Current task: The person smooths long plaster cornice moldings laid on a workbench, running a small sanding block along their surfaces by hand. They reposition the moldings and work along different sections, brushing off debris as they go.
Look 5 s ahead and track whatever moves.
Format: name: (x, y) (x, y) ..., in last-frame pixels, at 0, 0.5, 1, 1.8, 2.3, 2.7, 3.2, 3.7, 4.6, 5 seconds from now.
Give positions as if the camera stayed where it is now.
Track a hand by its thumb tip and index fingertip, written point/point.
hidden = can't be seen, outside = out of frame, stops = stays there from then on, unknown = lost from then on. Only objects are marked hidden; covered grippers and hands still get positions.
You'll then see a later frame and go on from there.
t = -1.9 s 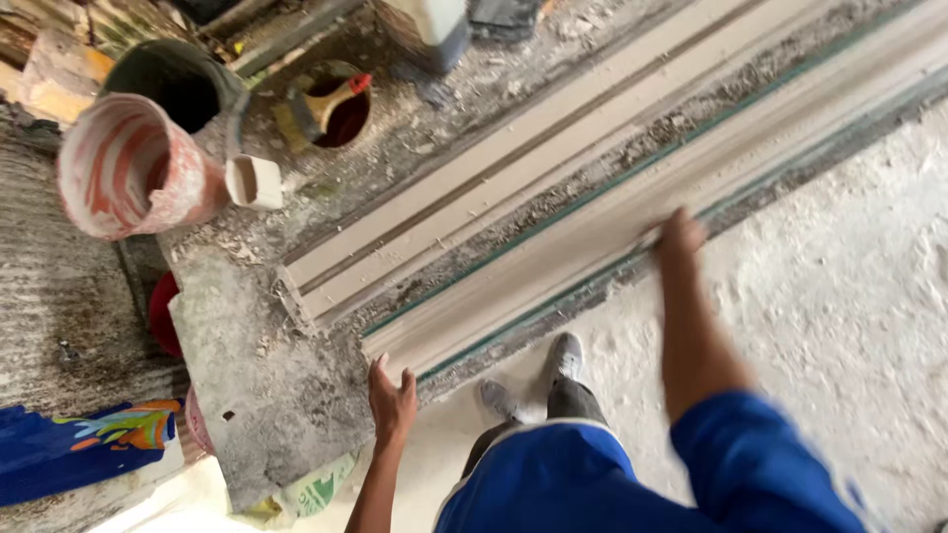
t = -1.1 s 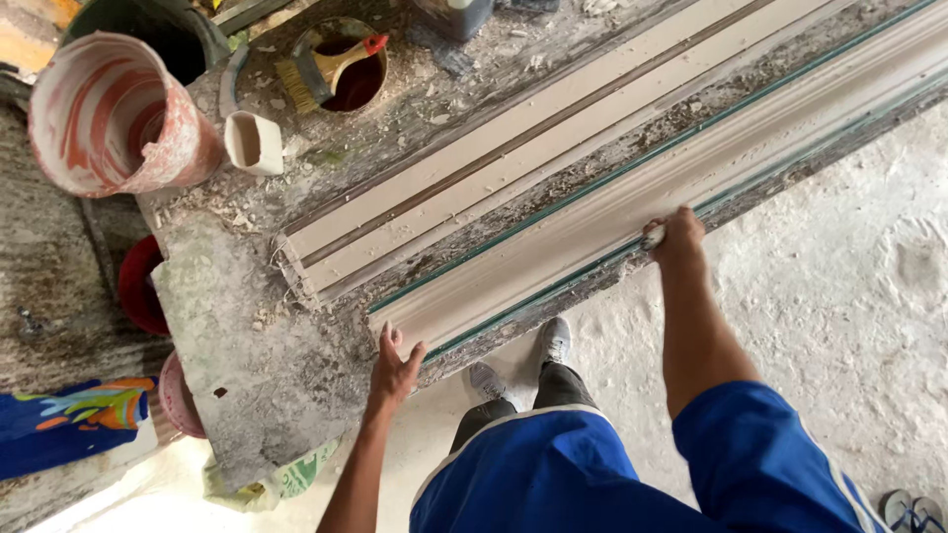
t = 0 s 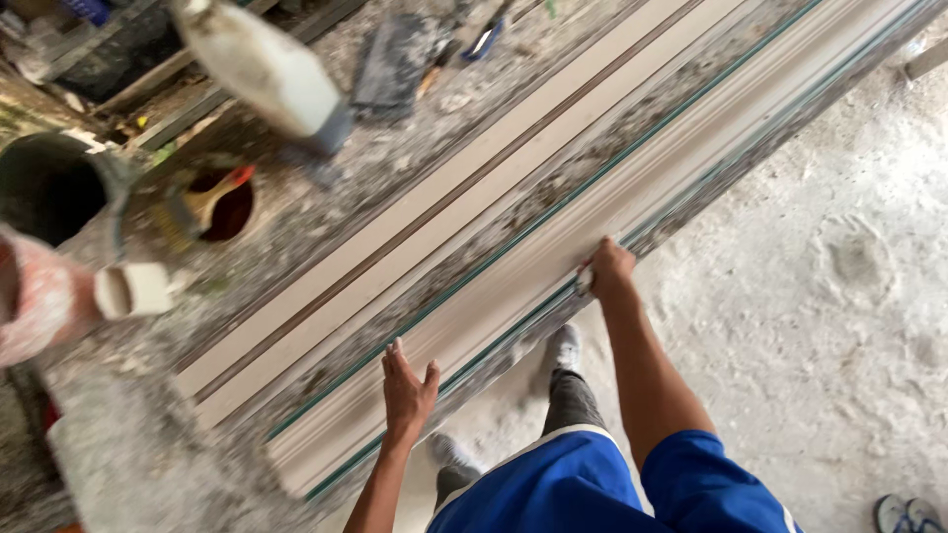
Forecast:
small metal hand scraper: (588, 275) (662, 223) (643, 235) (578, 272) (743, 151) (760, 138) (693, 189) (644, 223) (806, 103) (858, 73)
left hand: (435, 364)/(394, 340) (479, 338)/(427, 326) (478, 335)/(429, 320) (492, 322)/(438, 307) (611, 254)/(554, 229) (597, 260)/(544, 238) (595, 249)/(547, 232) (595, 241)/(550, 231) (674, 194)/(619, 169) (704, 173)/(640, 170)
right hand: (607, 231)/(597, 244) (654, 199)/(661, 186) (634, 204)/(655, 202) (592, 240)/(590, 245) (758, 109)/(746, 124) (792, 91)/(769, 108) (721, 147)/(692, 171) (662, 194)/(645, 208) (822, 56)/(808, 71) (879, 22)/(858, 44)

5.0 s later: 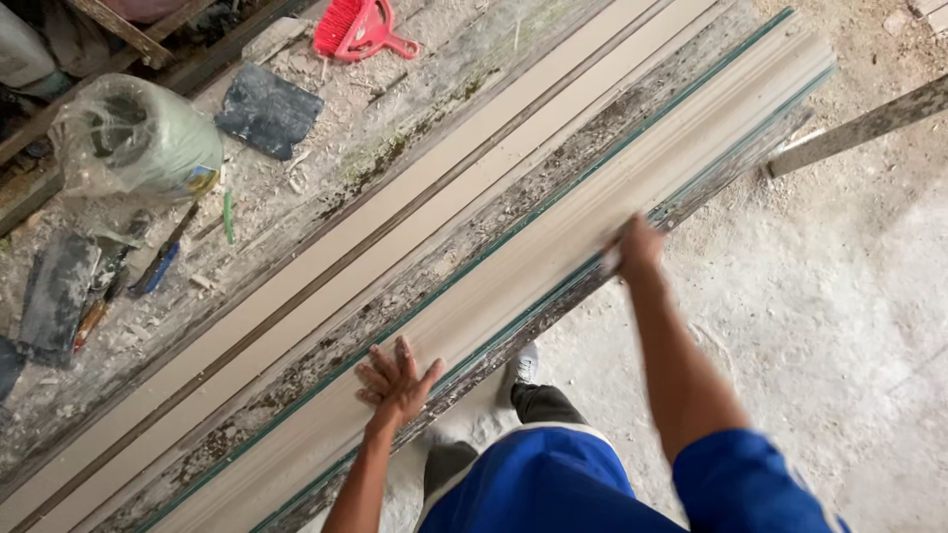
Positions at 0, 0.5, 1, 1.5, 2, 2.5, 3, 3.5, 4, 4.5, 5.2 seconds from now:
small metal hand scraper: (615, 253) (563, 293) (490, 344) (553, 269) (708, 174) (588, 269) (630, 238) (672, 199) (676, 205) (675, 205) (807, 121)
left hand: (442, 367)/(402, 341) (436, 362)/(397, 340) (438, 390)/(406, 359) (453, 335)/(408, 311) (539, 284)/(492, 263) (531, 287)/(489, 270) (536, 281)/(494, 262) (574, 256)/(523, 236) (614, 242)/(558, 221) (601, 241)/(550, 225) (607, 235)/(553, 215)
right hand: (631, 204)/(619, 220) (587, 242)/(575, 261) (517, 301)/(511, 312) (570, 239)/(565, 249) (728, 133)/(711, 146) (625, 227)/(614, 232) (658, 194)/(660, 198) (688, 162)/(677, 174) (708, 148)/(699, 159) (708, 144)/(710, 156) (807, 97)/(797, 102)

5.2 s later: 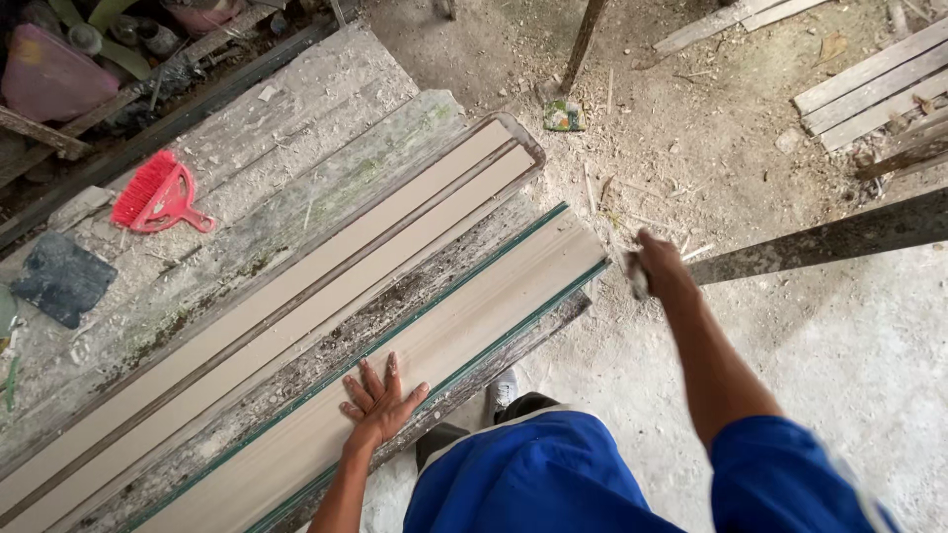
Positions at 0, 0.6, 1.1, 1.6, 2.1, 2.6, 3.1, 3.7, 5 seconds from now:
small metal hand scraper: (637, 275) (610, 293) (615, 294) (668, 266) (751, 240) (571, 310) (682, 229) (591, 264) (407, 385)
left hand: (427, 389)/(388, 356) (426, 390)/(388, 357) (427, 390)/(386, 355) (432, 389)/(394, 356) (433, 388)/(394, 356) (434, 389)/(396, 358) (435, 381)/(397, 354) (446, 390)/(412, 381) (374, 427)/(350, 418)
right hand: (634, 254)/(630, 254) (614, 301)/(622, 306) (599, 302)/(587, 289) (668, 267)/(659, 255) (702, 250)/(702, 236) (567, 320)/(553, 304) (677, 242)/(654, 237) (589, 284)/(573, 274) (407, 401)/(405, 385)

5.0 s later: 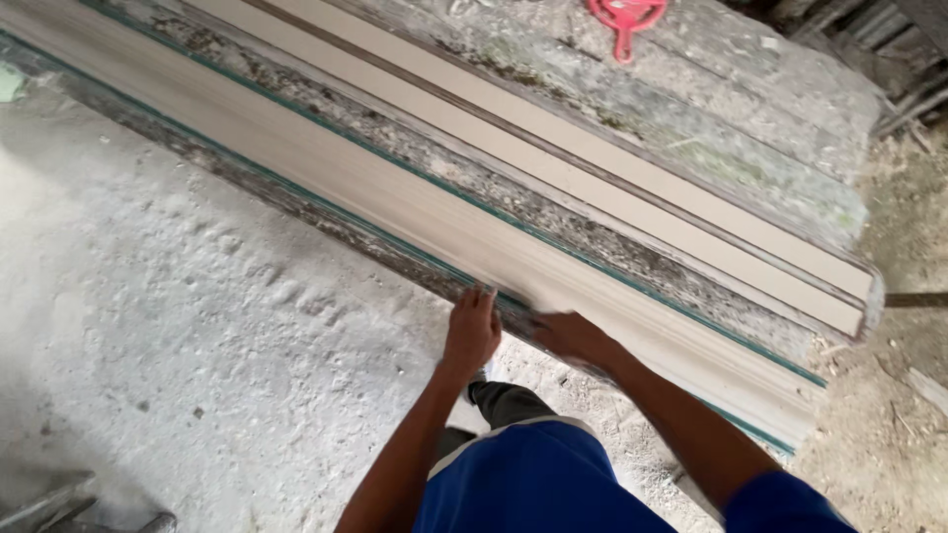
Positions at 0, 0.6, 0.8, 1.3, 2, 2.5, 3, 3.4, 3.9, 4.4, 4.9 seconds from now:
small metal hand scraper: (536, 324) (588, 346) (543, 318) (288, 175) (494, 286) (663, 400) outside (774, 497) (667, 425) (598, 366) (481, 285)
left hand: (494, 316)/(491, 291) (483, 329)/(481, 297) (445, 296)/(441, 268) (275, 210)/(261, 190) (393, 253)/(392, 234) (520, 325)/(522, 305) (539, 349)/(542, 331) (533, 347)/(537, 329) (515, 353)/(516, 334) (484, 351)/(483, 333) (422, 291)/(419, 273)
right hand: (528, 332)/(530, 319) (575, 353)/(575, 338) (530, 326)/(538, 319) (259, 176)/(291, 191) (478, 290)/(487, 291) (659, 411)/(653, 402) (798, 511)/(814, 525) (773, 493)/(776, 482) (665, 430)/(656, 404) (596, 381)/(594, 358) (477, 294)/(482, 281)

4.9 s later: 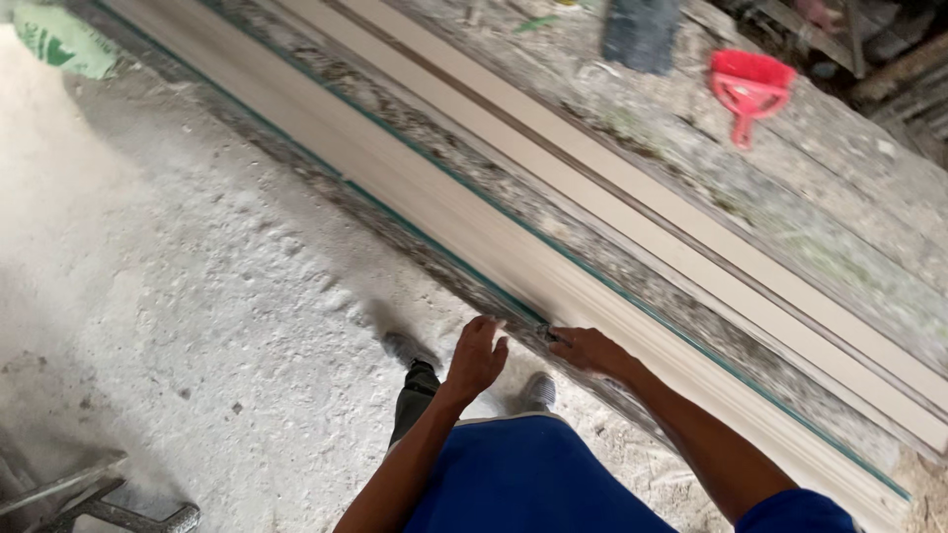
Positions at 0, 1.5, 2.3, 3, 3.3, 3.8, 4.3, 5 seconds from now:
small metal hand scraper: (554, 338) (446, 258) (253, 114) (352, 192) (222, 97) (249, 118) (348, 200) (101, 24)
left hand: (503, 340)/(501, 320) (299, 175)/(299, 160) (237, 164)/(238, 143) (262, 156)/(261, 131) (195, 117)/(191, 93) (176, 106)/(177, 85) (208, 129)/(220, 104) (66, 26)/(63, 6)
right hand: (551, 348)/(553, 332) (430, 260)/(440, 248) (250, 120)/(263, 122) (335, 193)/(358, 192) (197, 100)/(227, 103) (230, 120)/(257, 128) (333, 201)/(356, 204) (84, 22)/(109, 31)

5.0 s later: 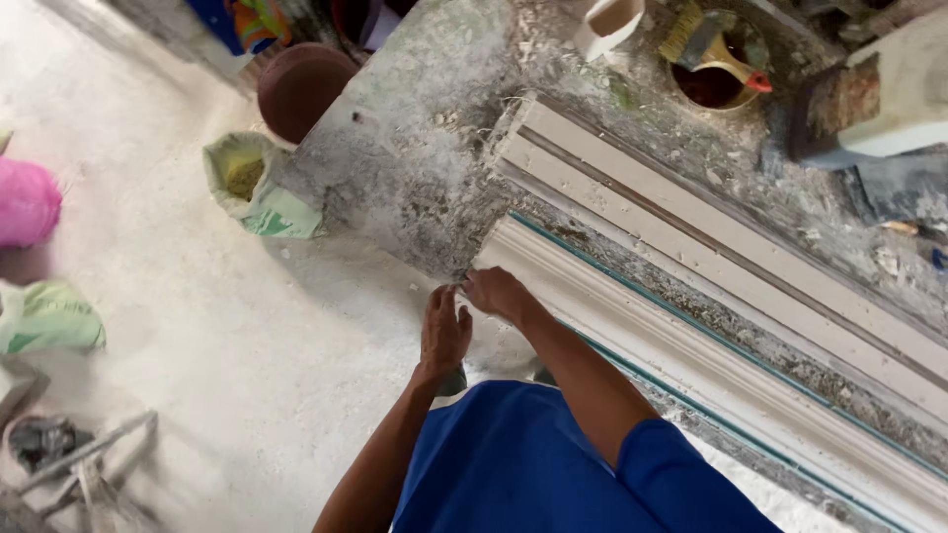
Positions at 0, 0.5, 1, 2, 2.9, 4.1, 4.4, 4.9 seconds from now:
small metal hand scraper: (471, 281) (713, 444) (691, 419) (588, 440) (681, 485) (559, 376) (649, 428) (781, 519)
left hand: (464, 307)/(455, 283) (545, 362)/(559, 337) (501, 347)/(514, 319) (446, 312)/(436, 310) (494, 337)/(492, 320) (509, 344)/(510, 319) (490, 342)/(489, 317) (508, 343)/(505, 319)
right hand: (463, 288)/(470, 282) (716, 455)/(708, 430) (693, 433)/(694, 416) (577, 444)/(581, 453) (686, 461)/(687, 460) (586, 369)/(595, 379) (670, 415)/(661, 411) (798, 504)/(774, 507)

